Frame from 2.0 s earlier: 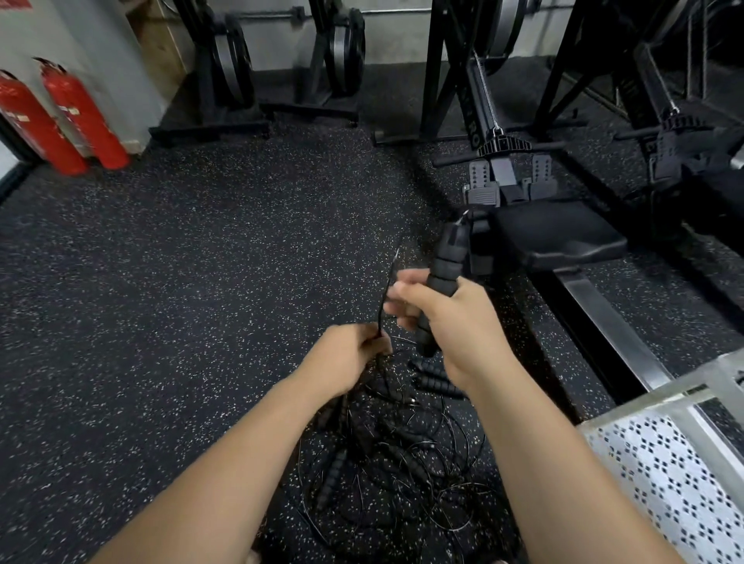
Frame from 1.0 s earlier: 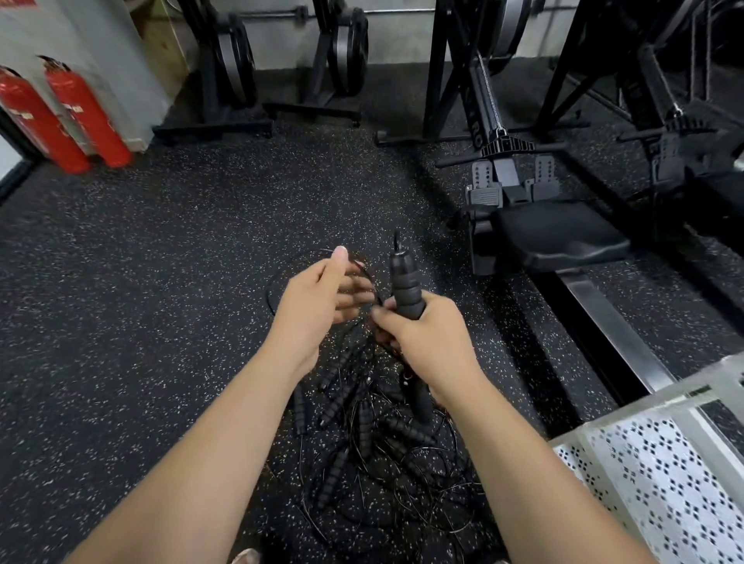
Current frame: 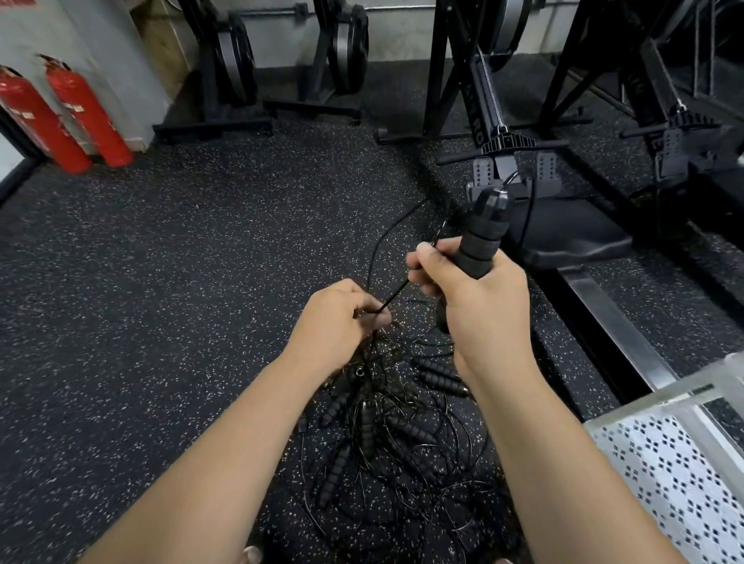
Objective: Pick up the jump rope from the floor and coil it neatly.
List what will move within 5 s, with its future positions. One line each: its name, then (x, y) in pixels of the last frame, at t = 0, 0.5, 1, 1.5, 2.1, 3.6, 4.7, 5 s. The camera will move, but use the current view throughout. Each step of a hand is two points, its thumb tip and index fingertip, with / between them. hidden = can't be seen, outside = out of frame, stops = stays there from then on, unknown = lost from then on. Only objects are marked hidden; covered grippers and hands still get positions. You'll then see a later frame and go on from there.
black jump rope with foam handles: (472, 256) (479, 266) (453, 277) (468, 264) (486, 255) (448, 287) (453, 276) (479, 269)
left hand: (383, 318)/(384, 317) (388, 317)/(384, 324) (382, 315)/(392, 314) (335, 304)/(351, 301) (405, 326)/(399, 343) (386, 278)/(390, 302) (376, 347)/(411, 329) (461, 380)/(454, 375)
right hand: (426, 252)/(434, 253) (433, 256)/(434, 253) (412, 280)/(421, 287) (423, 259)/(431, 271) (439, 246)/(446, 250) (413, 306)/(408, 283) (403, 284)/(405, 270) (427, 264)/(431, 252)

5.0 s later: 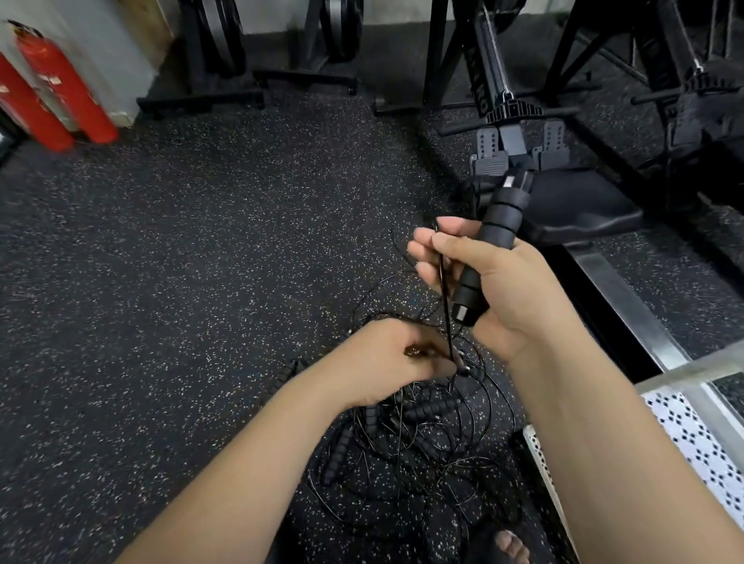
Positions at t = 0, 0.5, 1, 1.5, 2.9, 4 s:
black jump rope with foam handles: (491, 247) (442, 291) (421, 289) (462, 244) (413, 278) (500, 217)
left hand: (471, 365)/(463, 359) (376, 260)/(390, 279) (301, 234)/(319, 242) (415, 342)/(429, 326) (329, 215)/(353, 217) (401, 352)/(397, 363)
right hand: (435, 242)/(438, 228) (420, 331)/(395, 299) (388, 327)/(395, 313) (410, 262)/(414, 245) (376, 292)/(392, 294) (439, 216)/(447, 223)

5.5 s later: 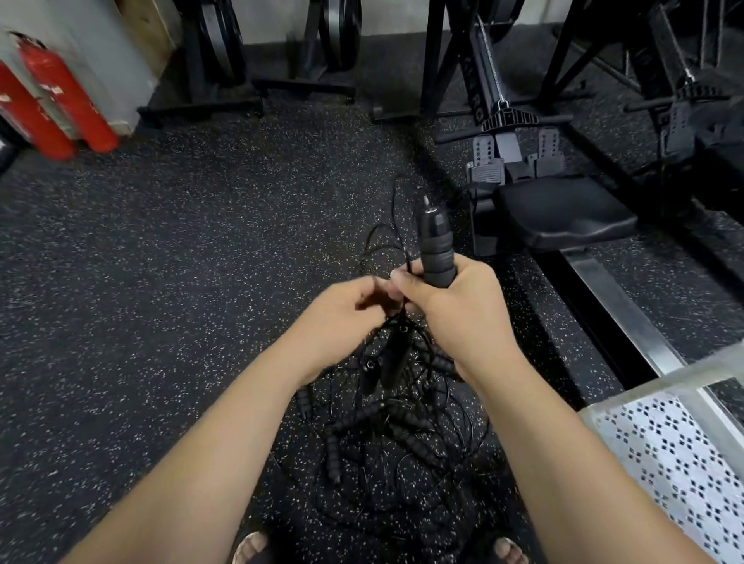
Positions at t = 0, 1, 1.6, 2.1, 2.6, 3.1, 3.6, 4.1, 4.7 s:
black jump rope with foam handles: (438, 267) (473, 248) (478, 247) (474, 250) (418, 291) (388, 279) (387, 276) (382, 270) (365, 294)
left hand: (379, 314)/(405, 297) (393, 295)/(396, 308) (386, 316)/(394, 305) (425, 337)/(416, 319) (405, 299)/(391, 293) (386, 257)/(361, 249) (380, 253)/(365, 247) (374, 249)/(362, 247) (299, 200)/(327, 228)
right hand: (393, 275)/(403, 277) (426, 244)/(426, 244) (432, 242)/(434, 243) (428, 239)/(428, 240) (414, 252)/(417, 263) (412, 257)/(404, 267) (404, 259)/(395, 261) (380, 264)/(389, 250) (367, 346)/(360, 290)

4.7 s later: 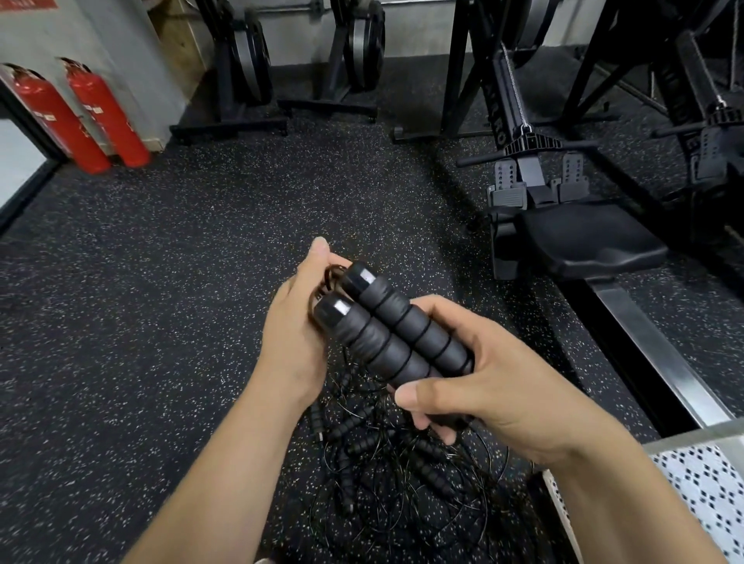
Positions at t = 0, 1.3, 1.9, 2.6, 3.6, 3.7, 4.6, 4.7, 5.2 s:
black jump rope with foam handles: (395, 340) (439, 325) (407, 419) (477, 294) (465, 280) (468, 276) (428, 411) (426, 400) (491, 268)
left hand: (332, 242)/(357, 269) (418, 325)/(394, 351) (420, 354)/(394, 356) (430, 317)/(415, 352) (417, 298)/(437, 344) (429, 303)/(438, 346) (447, 348)/(418, 353) (428, 311)/(407, 336) (441, 334)/(440, 365)
right hand: (396, 397)/(390, 336) (439, 366)/(437, 310) (452, 479)/(406, 401) (454, 330)/(504, 285) (473, 330)/(489, 279) (466, 315)/(496, 276) (473, 452)/(450, 392) (474, 443)/(441, 377) (484, 294)/(516, 266)

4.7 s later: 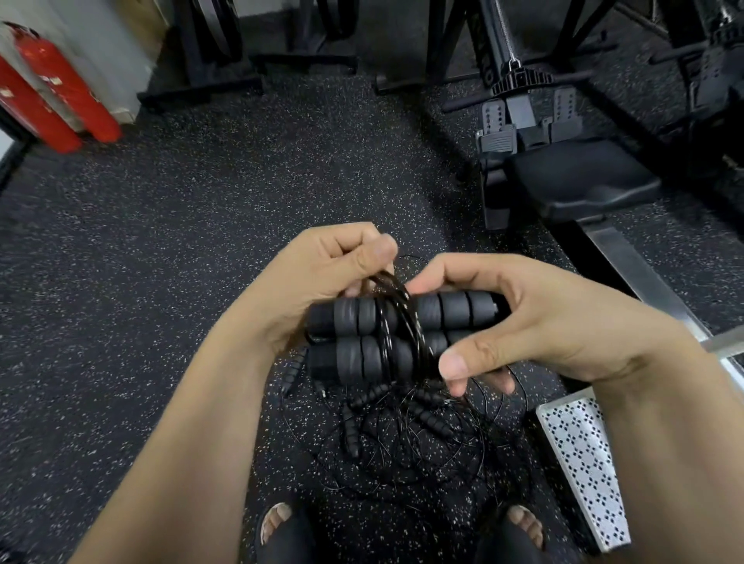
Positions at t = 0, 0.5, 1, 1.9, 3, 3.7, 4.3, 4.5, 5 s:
black jump rope with foam handles: (401, 335) (464, 202) (421, 318) (454, 195) (419, 334) (448, 294) (484, 347) (465, 355) (457, 351)
left hand: (399, 249)/(382, 278) (419, 275)/(419, 305) (416, 298)/(389, 310) (412, 269)/(416, 309) (424, 307)/(413, 298) (385, 276)/(406, 255) (367, 298)/(379, 313) (345, 298)/(343, 318) (308, 291)/(310, 304)
right hand: (445, 368)/(414, 312) (458, 228)/(490, 197) (438, 347)/(439, 307) (458, 224)/(478, 188) (400, 334)/(434, 313) (439, 311)/(467, 265) (472, 352)/(491, 316) (448, 361)/(470, 324) (444, 369)/(468, 327)

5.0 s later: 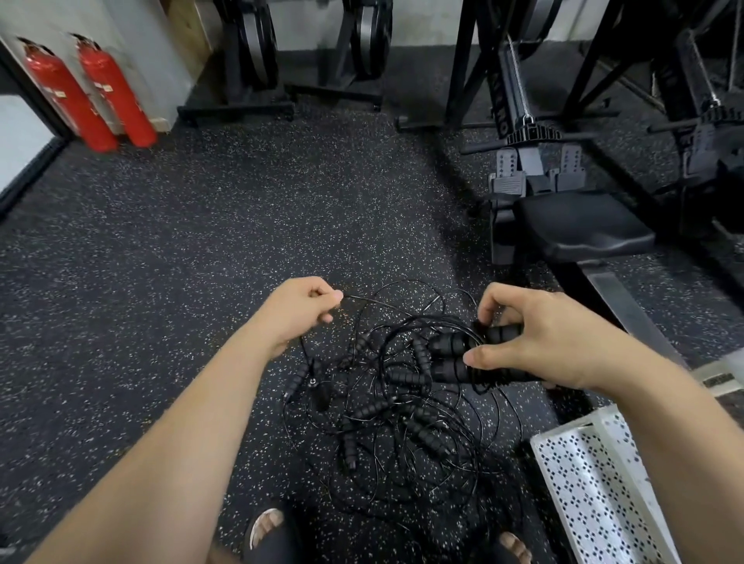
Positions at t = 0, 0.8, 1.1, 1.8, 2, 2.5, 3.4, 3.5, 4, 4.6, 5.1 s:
black jump rope with foam handles: (477, 351) (502, 342) (506, 341) (513, 340) (506, 344) (502, 331) (524, 329) (524, 328) (488, 345) (488, 337) (487, 337)
left hand: (340, 294)/(340, 305) (252, 303)/(246, 314) (244, 320)/(236, 332) (266, 327)/(258, 338) (318, 311)/(319, 314) (419, 329)/(423, 336) (302, 308)/(311, 315) (292, 311)/(300, 318) (323, 312)/(335, 286) (399, 329)/(402, 337) (401, 330)/(403, 340)
right hand: (465, 365)/(487, 331) (487, 352)/(514, 323) (490, 353)/(519, 321) (499, 351)/(530, 318) (491, 355)/(520, 322) (487, 341)/(520, 311) (513, 332)/(548, 310) (515, 331)/(549, 308) (476, 356)/(503, 324) (478, 346)/(507, 319) (475, 345)/(507, 319)

